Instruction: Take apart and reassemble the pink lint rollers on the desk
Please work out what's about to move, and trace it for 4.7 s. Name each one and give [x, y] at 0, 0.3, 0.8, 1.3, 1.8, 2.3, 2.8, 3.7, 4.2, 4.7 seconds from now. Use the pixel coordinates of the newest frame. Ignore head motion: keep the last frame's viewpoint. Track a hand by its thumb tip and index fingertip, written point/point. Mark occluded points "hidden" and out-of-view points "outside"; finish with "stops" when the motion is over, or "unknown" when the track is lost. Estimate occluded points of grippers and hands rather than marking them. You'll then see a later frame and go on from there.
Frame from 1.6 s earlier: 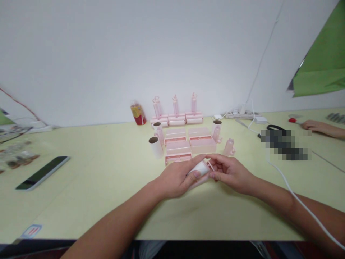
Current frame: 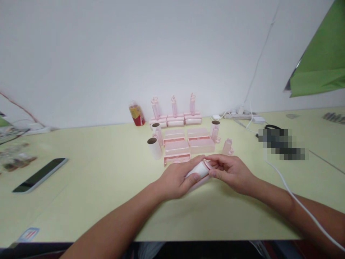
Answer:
white lint roll: [198, 171] [194, 168] [172, 152] [186, 162] [189, 166] [192, 166] [194, 167] [173, 152] stops
pink roller housing: [201, 181] [200, 175] [181, 155] [193, 167] [197, 172] [199, 173] [202, 175] [182, 153] [183, 154] [182, 157]
translucent pink handle: [227, 147] [227, 147] [224, 147] [208, 173] [206, 176] [208, 174] [209, 176] [202, 150] [202, 153] [201, 157]
pink cap with hanging loop: [231, 152] [231, 152] [231, 152] [231, 152] [231, 152] [231, 152] [231, 152] [224, 149] [222, 152] [219, 157]
left hand: [200, 177]/[205, 157] [195, 172]/[198, 155] [180, 152]/[180, 148] [195, 168]/[192, 158] [199, 172]/[196, 161] [201, 172]/[197, 161] [204, 173]/[200, 161] [182, 150]/[180, 146] [186, 153]/[179, 146] [190, 160]/[183, 152]
right hand: [210, 172]/[204, 161] [229, 144]/[230, 133] [220, 150]/[218, 146] [208, 179]/[204, 177] [207, 180]/[199, 178] [205, 180]/[203, 177] [208, 181]/[219, 183] [220, 151]/[223, 153] [220, 155]/[216, 152] [219, 159]/[213, 155]

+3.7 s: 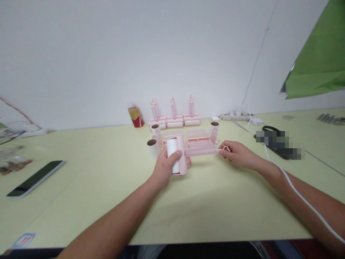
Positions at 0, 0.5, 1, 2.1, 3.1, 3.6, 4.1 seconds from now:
pink roller housing: [182, 154] [182, 155] [182, 159] [183, 161] [182, 155] [185, 159] [187, 158]
translucent pink handle: [202, 151] [202, 154] [201, 158] [201, 162] [204, 156] [206, 166] [205, 164]
pink cap with hanging loop: [224, 150] [222, 153] [219, 158] [219, 161] [226, 153] [223, 166] [221, 166]
left hand: [182, 151]/[180, 147] [186, 154]/[179, 148] [190, 161]/[183, 153] [190, 164]/[183, 156] [191, 165]/[184, 152] [193, 172]/[185, 162] [193, 167]/[187, 156]
right hand: [220, 152]/[222, 154] [220, 156]/[216, 153] [219, 160]/[212, 156] [216, 161]/[212, 160] [228, 155]/[220, 146] [222, 161]/[232, 177] [217, 159]/[222, 176]

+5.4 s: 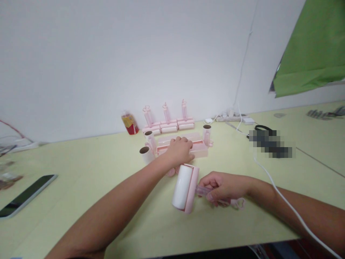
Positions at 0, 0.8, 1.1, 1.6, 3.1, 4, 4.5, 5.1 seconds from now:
white lint roll: [182, 187] [185, 164] [186, 165] [186, 168] stops
pink roller housing: [191, 190] [193, 171] [193, 170] [194, 172] [193, 174] stops
translucent pink handle: [211, 194] [213, 184] [213, 184] [212, 186] [213, 187] [214, 186] stops
pink cap with hanging loop: [237, 204] [233, 198] [232, 198] [232, 200] [235, 202] [236, 201] [237, 201] [238, 199]
translucent pink roller cover: [196, 150] [174, 153] [176, 157] [178, 160] [180, 163] [177, 162] [180, 165] [175, 161]
left hand: [193, 155]/[192, 148] [171, 157]/[165, 157] [172, 161]/[166, 159] [174, 167]/[171, 159] [175, 170]/[177, 155] [173, 162]/[178, 152] [176, 167]/[180, 153] [173, 167]/[175, 150]
right hand: [208, 203]/[208, 200] [205, 185]/[201, 184] [204, 186]/[200, 184] [203, 187]/[200, 184] [204, 187]/[202, 189] [206, 183]/[201, 189] [205, 185]/[200, 188] [208, 183]/[200, 187]

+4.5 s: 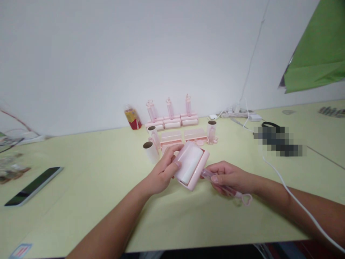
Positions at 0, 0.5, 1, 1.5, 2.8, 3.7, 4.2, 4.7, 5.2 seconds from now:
pink roller housing: [198, 170] [199, 170] [199, 168] [199, 168] [196, 162] [197, 95] [201, 117] stops
translucent pink handle: [221, 184] [221, 183] [220, 182] [218, 183] [216, 177] [213, 82] [203, 106] [201, 108] [200, 107]
pink cap with hanging loop: [244, 198] [243, 197] [242, 195] [237, 197] [238, 190] [235, 65] [205, 95] [202, 98] [200, 97]
translucent pink roller cover: [184, 160] [180, 156] [183, 156] [185, 159] [186, 158] [197, 100] [202, 123] stops
left hand: [181, 162]/[185, 148] [178, 162]/[180, 145] [179, 158]/[181, 146] [184, 164]/[185, 147] [190, 178]/[185, 145] [187, 167]/[188, 152] [195, 180]/[197, 169] [198, 180]/[199, 173] [198, 181]/[199, 174]
right hand: [211, 180]/[204, 183] [214, 179]/[205, 183] [212, 177]/[208, 183] [209, 180]/[204, 183] [212, 168]/[201, 159] [224, 71]/[229, 67] [204, 100]/[203, 93] [200, 105]/[202, 99] [200, 117]/[203, 115]

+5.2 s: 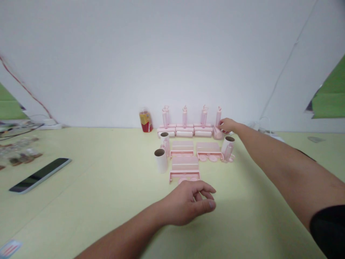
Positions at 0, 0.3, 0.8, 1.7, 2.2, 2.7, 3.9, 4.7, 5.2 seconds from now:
white lint roll: [229, 146] [229, 146] [229, 146] [229, 146] [229, 146] [236, 141] [203, 199] [202, 206] [199, 202]
round pink end cap: [212, 158] [212, 158] [212, 158] [212, 158] [212, 158] [212, 158] [215, 157] [214, 173] [209, 175]
left hand: [217, 206]/[216, 197] [217, 207]/[216, 197] [217, 208]/[216, 198] [216, 202]/[214, 195] [216, 203]/[215, 197] [216, 204]/[214, 196] [214, 207]/[207, 192] [219, 207]/[211, 198] [217, 196]/[216, 187]
right hand: [215, 129]/[219, 128] [220, 125]/[221, 123] [241, 144]/[231, 138] [235, 149]/[233, 141] [237, 148]/[233, 136] [242, 142]/[244, 141] [215, 168]/[212, 162] [212, 174]/[217, 175] [209, 179]/[205, 181]

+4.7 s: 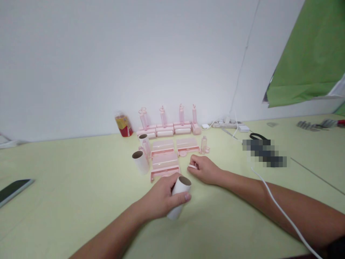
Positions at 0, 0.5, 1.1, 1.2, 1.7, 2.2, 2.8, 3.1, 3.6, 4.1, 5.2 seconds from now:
white lint roll: [178, 198] [175, 195] [175, 194] [173, 190] [173, 191] [174, 191] [174, 192] [174, 191] [170, 206] [175, 202] [175, 202]
round pink end cap: [192, 167] [185, 169] [184, 174] [182, 170] [181, 172] [181, 171] [180, 172] [180, 171] [177, 180] hidden hidden
left hand: [191, 195]/[186, 189] [189, 185]/[191, 178] [185, 181]/[187, 178] [182, 176]/[184, 175] [184, 181]/[186, 173] [185, 184]/[186, 173] [185, 184]/[186, 174] [184, 183]/[185, 174] [186, 185]/[188, 179] [183, 181]/[183, 178] [183, 180]/[183, 179]
right hand: [189, 168]/[194, 168] [184, 173]/[181, 175] [189, 176]/[174, 169] [189, 177]/[175, 166] [186, 178]/[175, 169] [186, 175]/[178, 168] [186, 176]/[178, 172] [187, 177]/[180, 171] [187, 195]/[180, 178] [188, 171]/[183, 159] [185, 175]/[188, 171]

